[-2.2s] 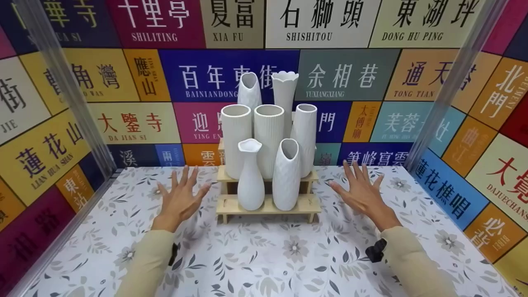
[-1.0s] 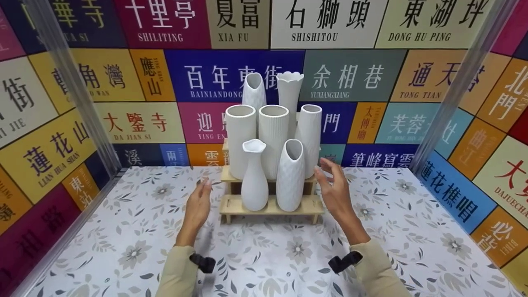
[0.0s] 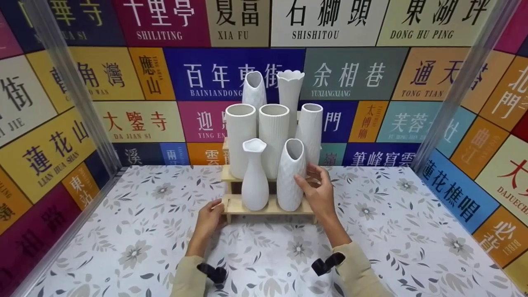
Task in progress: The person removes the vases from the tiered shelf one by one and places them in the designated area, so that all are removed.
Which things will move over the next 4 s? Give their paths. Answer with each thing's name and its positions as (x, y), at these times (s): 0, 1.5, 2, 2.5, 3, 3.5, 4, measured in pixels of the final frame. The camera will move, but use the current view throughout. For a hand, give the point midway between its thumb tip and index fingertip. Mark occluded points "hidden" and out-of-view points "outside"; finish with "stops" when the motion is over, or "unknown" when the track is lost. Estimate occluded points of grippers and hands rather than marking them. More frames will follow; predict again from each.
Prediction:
white diamond-textured vase with slanted mouth: (290, 176) (297, 172) (328, 159) (343, 163) (352, 172) (374, 175) (390, 176)
right hand: (308, 167) (304, 174) (334, 161) (349, 163) (359, 171) (381, 174) (397, 175)

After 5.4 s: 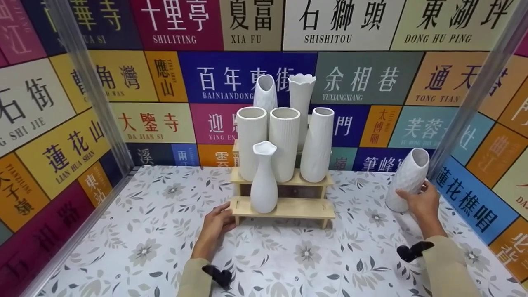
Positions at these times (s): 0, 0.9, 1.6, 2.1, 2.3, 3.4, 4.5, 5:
white narrow-necked vase with flared lip: (264, 179) (264, 179) (264, 179) (264, 179) (264, 179) (265, 179) (282, 174) (325, 153)
right hand: (417, 181) (355, 163) (302, 179) (284, 184) (279, 187) (270, 188) (288, 185) (328, 166)

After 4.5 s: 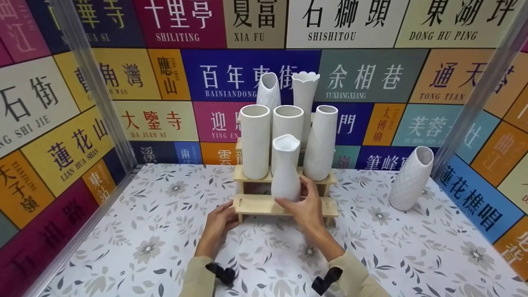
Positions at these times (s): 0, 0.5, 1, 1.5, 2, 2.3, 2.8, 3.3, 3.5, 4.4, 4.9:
white narrow-necked vase with flared lip: (285, 172) (328, 151) (357, 147) (367, 158) (380, 171) (380, 175) (382, 181) (386, 183) (385, 183) (385, 179) (384, 178)
right hand: (292, 183) (332, 164) (358, 160) (370, 166) (383, 179) (383, 182) (385, 189) (391, 190) (393, 189) (391, 185) (390, 185)

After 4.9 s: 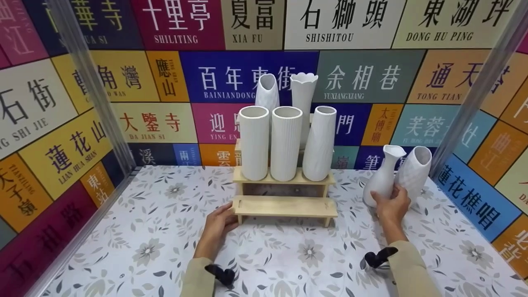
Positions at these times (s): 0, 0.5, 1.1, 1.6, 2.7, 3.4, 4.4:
white tapered vase with round mouth: (319, 144) (319, 144) (319, 144) (319, 144) (320, 144) (323, 149) (393, 164)
right hand: (389, 185) (381, 167) (347, 153) (330, 153) (325, 157) (328, 161) (393, 171)

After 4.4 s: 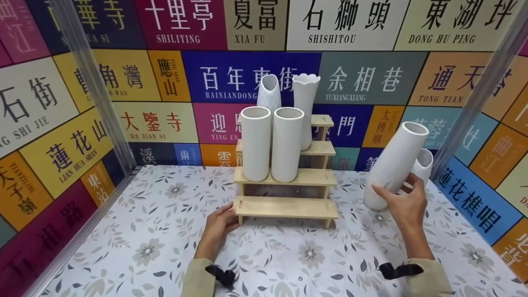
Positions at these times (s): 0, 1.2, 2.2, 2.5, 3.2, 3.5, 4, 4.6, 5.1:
white tapered vase with round mouth: (394, 166) (419, 190) (425, 199) (424, 199) (429, 199) (431, 199) (432, 199) stops
right hand: (395, 173) (423, 200) (427, 208) (430, 205) unknown

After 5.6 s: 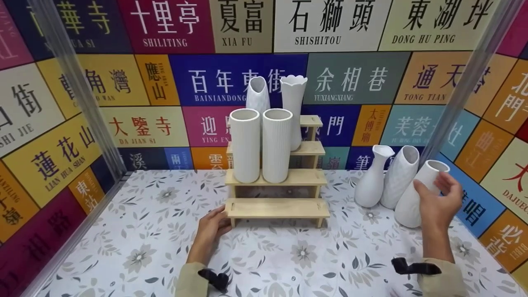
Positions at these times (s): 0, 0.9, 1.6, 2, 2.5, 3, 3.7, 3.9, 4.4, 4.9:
white ribbed cylindrical vase: (276, 146) (276, 146) (276, 146) (276, 146) (276, 146) (279, 149) (306, 163) (321, 168) (371, 170) (390, 179)
right hand: (434, 172) (349, 166) (299, 152) (289, 148) (284, 152) (286, 157) (311, 173) (325, 177) (373, 179) (393, 186)

